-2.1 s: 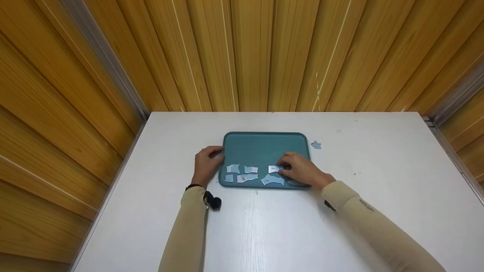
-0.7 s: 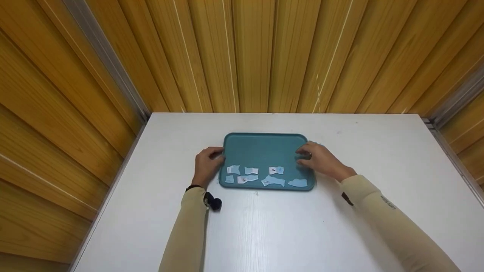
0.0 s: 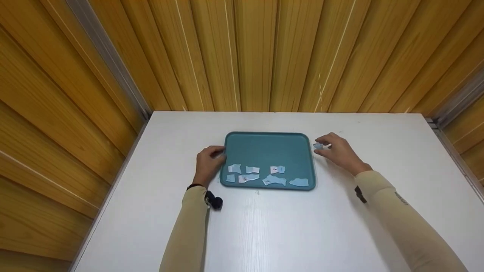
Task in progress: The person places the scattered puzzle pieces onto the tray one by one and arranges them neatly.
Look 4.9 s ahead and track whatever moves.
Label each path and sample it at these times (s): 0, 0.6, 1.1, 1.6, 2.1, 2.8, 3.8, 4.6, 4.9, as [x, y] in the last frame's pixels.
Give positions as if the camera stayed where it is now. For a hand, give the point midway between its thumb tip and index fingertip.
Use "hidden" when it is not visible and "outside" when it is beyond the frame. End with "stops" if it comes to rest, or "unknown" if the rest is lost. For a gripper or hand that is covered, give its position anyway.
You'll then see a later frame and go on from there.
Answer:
small jagged light blue puzzle piece: [318, 146] [318, 145] [319, 145] [318, 146] [319, 146] [321, 147] [314, 149] [301, 161] [299, 165]
right hand: [320, 149] [325, 150] [323, 149] [324, 150] [326, 150] [328, 150] [320, 152] [307, 163] [304, 168]

